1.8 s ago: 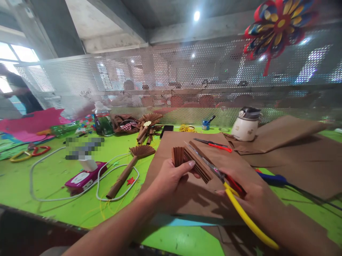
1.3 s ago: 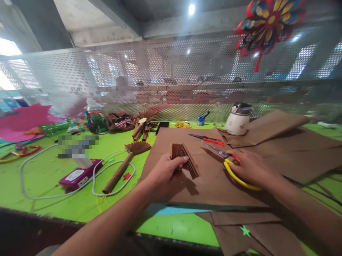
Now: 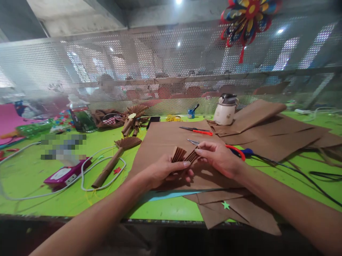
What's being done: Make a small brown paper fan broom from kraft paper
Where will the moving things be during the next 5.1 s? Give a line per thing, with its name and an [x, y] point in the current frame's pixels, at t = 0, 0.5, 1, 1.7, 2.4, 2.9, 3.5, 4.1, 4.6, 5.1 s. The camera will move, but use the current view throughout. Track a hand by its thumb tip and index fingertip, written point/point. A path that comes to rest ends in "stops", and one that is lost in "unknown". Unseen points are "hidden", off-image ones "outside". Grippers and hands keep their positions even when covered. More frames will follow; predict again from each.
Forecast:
tightly pleated brown paper bundle: [178, 156] [177, 153] [173, 150] [169, 148] [173, 148] [176, 143] [170, 145] [176, 148] [179, 151] [179, 151]
accordion-folded brown paper piece: [191, 157] [191, 153] [188, 156] [188, 154] [186, 151] [193, 146] [193, 148] [197, 160] [199, 161] [197, 165]
left hand: [191, 163]/[194, 170] [192, 160]/[195, 165] [189, 156]/[188, 159] [182, 152]/[181, 156] [184, 145]/[188, 157] [190, 149]/[183, 156] [186, 148]/[182, 156] [192, 155]/[184, 164] [196, 157]/[194, 159] [194, 155]/[187, 163]
right hand: [198, 152]/[197, 152] [194, 155]/[192, 147] [195, 156]/[193, 147] [198, 153]/[195, 145] [190, 164]/[182, 153] [194, 164]/[185, 160] [205, 141]/[204, 136] [199, 152]/[198, 148] [200, 151]/[199, 151] [198, 154]/[198, 154]

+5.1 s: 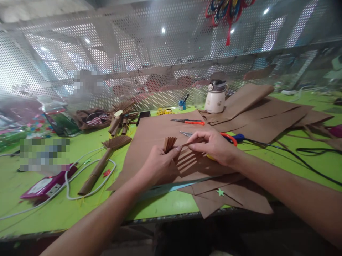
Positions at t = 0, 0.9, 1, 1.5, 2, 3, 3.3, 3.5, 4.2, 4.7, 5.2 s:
scissors with red and yellow handles: [215, 144] [215, 144] [215, 144] [215, 144] [215, 144] [215, 144] [215, 144] [215, 144] [215, 144] [204, 145] [203, 141]
tightly pleated brown paper bundle: [169, 146] [164, 142] [162, 142] [162, 141] [153, 139] [164, 143] [161, 141] [162, 140] [165, 142] [151, 137] [142, 135]
accordion-folded brown paper piece: [188, 158] [185, 147] [185, 147] [183, 147] [175, 140] [184, 140] [189, 146] [185, 160] [186, 149] [171, 139] [162, 133]
left hand: [184, 148]/[179, 158] [178, 145]/[176, 152] [178, 143]/[176, 150] [179, 145]/[176, 151] [169, 139]/[166, 148] [179, 144]/[181, 150] [172, 137]/[178, 147] [176, 141]/[178, 147] [181, 148]/[176, 156] [166, 138]/[162, 148] [157, 132]/[156, 141]
right hand: [188, 147]/[189, 146] [192, 140]/[189, 141] [192, 139]/[190, 141] [188, 150]/[185, 143] [199, 134]/[199, 131] [189, 140]/[187, 144] [190, 140]/[187, 144] [189, 151]/[190, 154] [197, 132]/[196, 135] [207, 146]/[209, 143] [206, 143]/[204, 135]

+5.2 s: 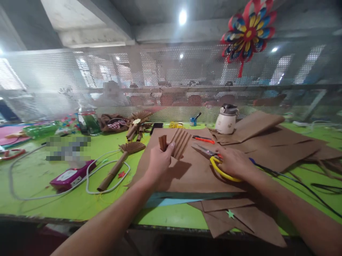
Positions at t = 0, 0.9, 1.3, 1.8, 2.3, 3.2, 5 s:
scissors with red and yellow handles: [215, 158] [194, 167] [194, 166] [196, 166] [198, 167] [200, 165] [204, 166]
tightly pleated brown paper bundle: [163, 143] [159, 144] [156, 143] [155, 142] [154, 142] [160, 144] [164, 146]
accordion-folded brown paper piece: [180, 144] [176, 136] [174, 135] [175, 136] [173, 137] [179, 141] [182, 147]
left hand: [176, 142]/[173, 150] [170, 139]/[172, 143] [170, 138]/[171, 141] [170, 138]/[170, 141] [169, 137]/[169, 143] [176, 141]/[174, 147] [180, 144]/[179, 152]
right hand: [217, 160]/[216, 152] [192, 168]/[191, 160] [194, 167]/[192, 161] [192, 169]/[191, 163] [194, 169]/[194, 164] [195, 166]/[194, 163] [200, 166]/[195, 160]

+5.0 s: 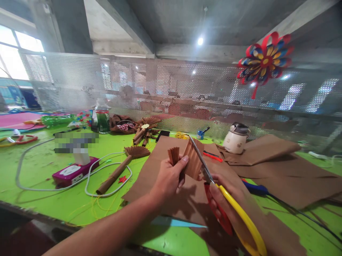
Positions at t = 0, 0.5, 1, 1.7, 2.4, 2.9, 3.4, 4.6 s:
scissors with red and yellow handles: [216, 186] [215, 186] [216, 186] [216, 187] [216, 173] [221, 182] [236, 185] [236, 185]
tightly pleated brown paper bundle: [174, 156] [174, 157] [174, 157] [174, 156] [178, 158] [188, 165] [193, 169] [197, 175]
accordion-folded brown paper piece: [192, 161] [193, 161] [193, 162] [191, 161] [193, 165] [200, 176] [208, 183] [210, 189]
left hand: [191, 157]/[188, 165] [192, 158]/[188, 166] [193, 158]/[187, 165] [192, 159]/[190, 166] [194, 162]/[192, 170] [201, 174]/[197, 177] [207, 175]/[203, 187] [205, 182]/[204, 185]

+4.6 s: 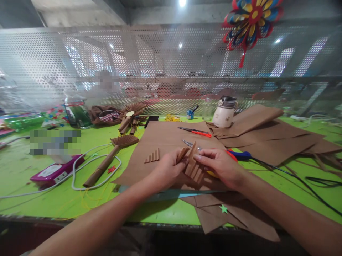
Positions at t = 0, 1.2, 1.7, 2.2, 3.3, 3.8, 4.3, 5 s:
accordion-folded brown paper piece: [194, 166] [193, 162] [195, 161] [193, 157] [191, 162] [192, 162] [191, 161] [191, 156]
left hand: [190, 159]/[189, 163] [189, 158]/[187, 164] [191, 165]/[191, 172] [190, 169]/[191, 170] [186, 165]/[188, 170] [191, 165]/[192, 173] [193, 164]/[195, 171] [195, 164]/[198, 166]
right hand: [194, 158]/[194, 163] [192, 161]/[187, 161] [190, 161]/[193, 167] [191, 161]/[192, 169] [192, 161]/[196, 166] [192, 162]/[195, 166] [191, 163]/[195, 168] [192, 161]/[195, 166]

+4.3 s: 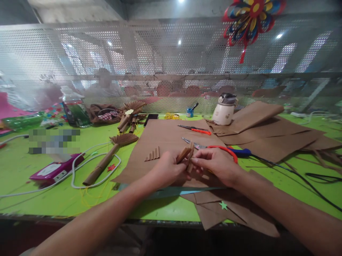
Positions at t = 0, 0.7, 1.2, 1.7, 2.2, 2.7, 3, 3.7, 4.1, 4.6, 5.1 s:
tightly pleated brown paper bundle: [182, 155] [180, 151] [180, 149] [180, 150] [181, 153] [181, 153] [181, 154] [181, 156] [178, 151] [178, 151] [175, 148]
accordion-folded brown paper piece: [190, 159] [191, 154] [193, 152] [197, 152] [197, 152] [201, 149] [198, 152] [201, 149] [201, 148] [204, 148] [200, 147]
left hand: [193, 162]/[194, 169] [195, 162]/[198, 163] [199, 160]/[201, 161] [197, 159]/[200, 166] [200, 164]/[197, 168] [198, 163]/[192, 167] [191, 163]/[189, 168] [190, 161]/[185, 167] [192, 157]/[190, 160] [197, 157]/[193, 163] [193, 155]/[187, 159]
right hand: [191, 161]/[195, 166] [192, 159]/[194, 163] [191, 158]/[198, 165] [193, 157]/[194, 158] [191, 159]/[192, 160] [200, 149]/[203, 152] [204, 147]/[205, 147] [200, 156]/[200, 151] [201, 153]/[201, 149] [195, 157]/[195, 158] [202, 147]/[202, 149]

